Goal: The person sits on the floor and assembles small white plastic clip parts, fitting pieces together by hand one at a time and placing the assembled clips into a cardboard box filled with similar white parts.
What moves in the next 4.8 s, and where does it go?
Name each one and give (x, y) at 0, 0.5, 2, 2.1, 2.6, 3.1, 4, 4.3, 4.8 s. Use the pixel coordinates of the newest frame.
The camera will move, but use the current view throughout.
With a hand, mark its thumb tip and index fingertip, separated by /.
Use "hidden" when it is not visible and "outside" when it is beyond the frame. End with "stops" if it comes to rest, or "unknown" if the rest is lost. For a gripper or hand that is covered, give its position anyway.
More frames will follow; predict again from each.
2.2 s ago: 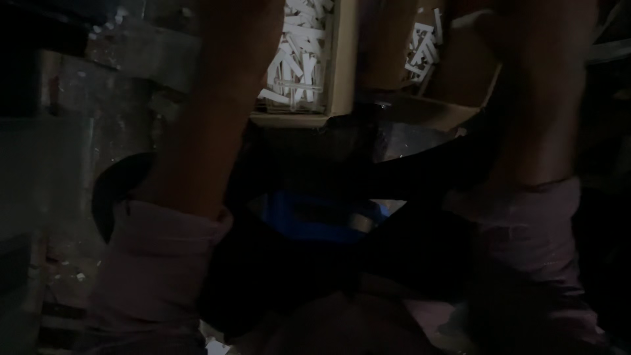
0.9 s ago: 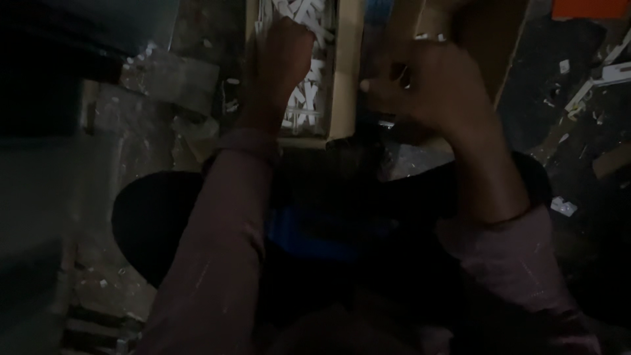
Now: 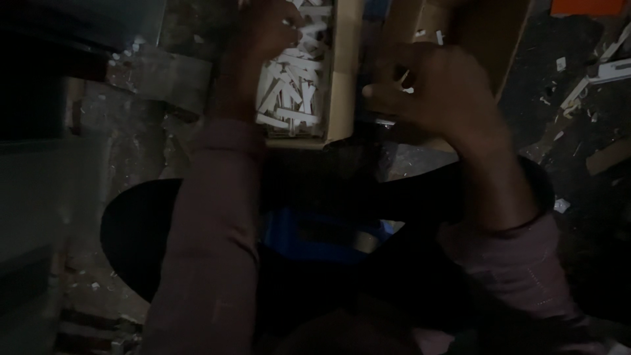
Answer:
white plastic slotted clip frame: hidden hidden (304, 65) (306, 33) (318, 7) (333, 18) (339, 32) (342, 15) (336, 13)
white plastic clip insert with pegs: hidden hidden (316, 53) (344, 19) (353, 32) (356, 33) (354, 34) (354, 35) (349, 12)
left hand: (312, 23)/(313, 14) (305, 6)/(301, 1) (298, 79)/(286, 54) (294, 55)/(280, 43) (318, 46)/(313, 39) (334, 64)/(321, 53) (345, 86)/(330, 61) (341, 76)/(331, 36) (342, 73)/(335, 24)
right hand: (370, 93)/(383, 71) (369, 111)/(386, 86) (358, 60)/(345, 49) (372, 43)/(370, 29) (364, 59)/(360, 43) (364, 60)/(362, 44) (358, 57)/(358, 45) (352, 48)/(352, 34) (359, 36)/(346, 21)

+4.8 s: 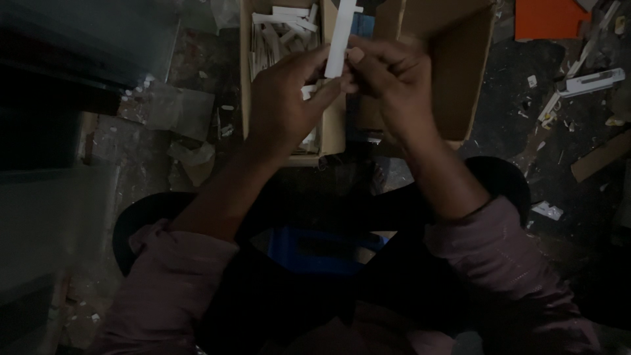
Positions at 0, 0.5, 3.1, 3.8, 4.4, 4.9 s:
white plastic slotted clip frame: (340, 37) (353, 29) hidden hidden hidden hidden
left hand: (347, 86)/(339, 46) (327, 65)/(333, 43) (270, 7)/(272, 1) (287, 17)/(294, 9) (300, 9)/(297, 7) unknown
right hand: (361, 55)/(348, 44) (400, 13)/(382, 5) (343, 90)/(346, 73) (319, 150)/(319, 138) (322, 149)/(318, 135) (324, 157)/(320, 138)

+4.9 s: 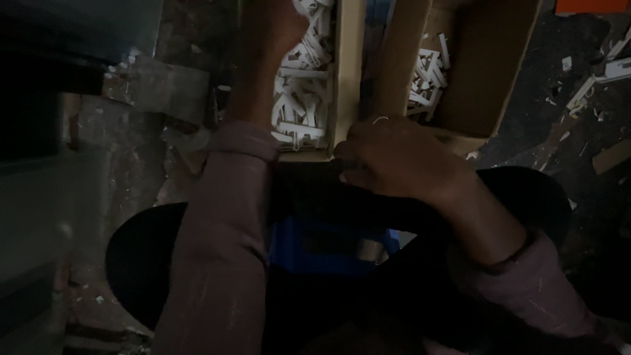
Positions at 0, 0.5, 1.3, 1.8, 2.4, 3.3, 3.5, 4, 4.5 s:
white plastic slotted clip frame: hidden hidden (355, 40) (301, 12) (353, 31) (355, 26) (360, 27) (379, 40) (392, 34)
white plastic clip insert with pegs: hidden hidden (308, 83) (351, 65) (376, 24) (377, 35) (378, 36) (386, 41) (399, 35)
right hand: (345, 181)/(340, 158) (344, 138)/(337, 119) (310, 107)/(322, 86) (362, 88)/(347, 60) (381, 47)/(374, 34) (380, 52)/(379, 44) (381, 52)/(380, 45) (383, 55)/(383, 54) (401, 41)/(404, 35)

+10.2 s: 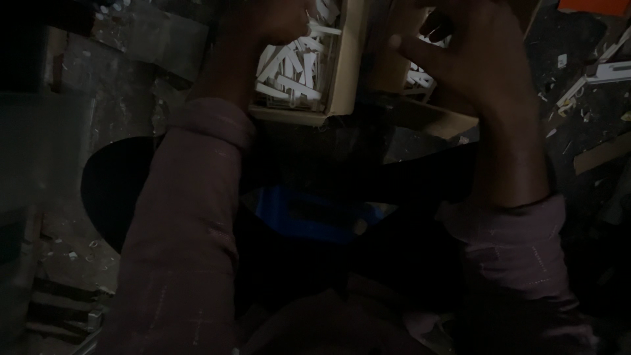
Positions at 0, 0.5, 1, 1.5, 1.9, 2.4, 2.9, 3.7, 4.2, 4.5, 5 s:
white plastic clip insert with pegs: hidden (331, 16) (330, 31) outside (369, 17) outside outside (403, 6) (391, 11) (389, 14) (380, 31)
white plastic slotted clip frame: hidden hidden hidden hidden hidden (367, 51) (366, 10) (364, 6) (371, 22) (373, 22) (373, 30)
right hand: (402, 41)/(422, 2) (394, 43)/outside (393, 38)/(408, 11) (363, 16)/(362, 21) (381, 16)/(375, 17) outside outside (400, 19)/(412, 4) (377, 34)/outside (376, 41)/outside (377, 44)/outside

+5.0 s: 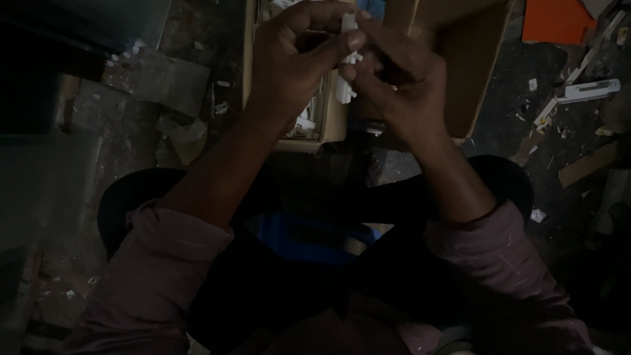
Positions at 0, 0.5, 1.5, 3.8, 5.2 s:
white plastic clip insert with pegs: (352, 58) (344, 37) (357, 34) hidden hidden
white plastic slotted clip frame: (345, 58) (342, 37) (355, 35) hidden hidden
left hand: (350, 37)/(350, 18) (319, 10)/(323, 1) (314, 17)/(320, 19) unknown
right hand: (351, 70)/(366, 17) (359, 71)/(347, 44) (376, 57)/(369, 45) (389, 89)/(401, 74) (355, 107)/(362, 74)

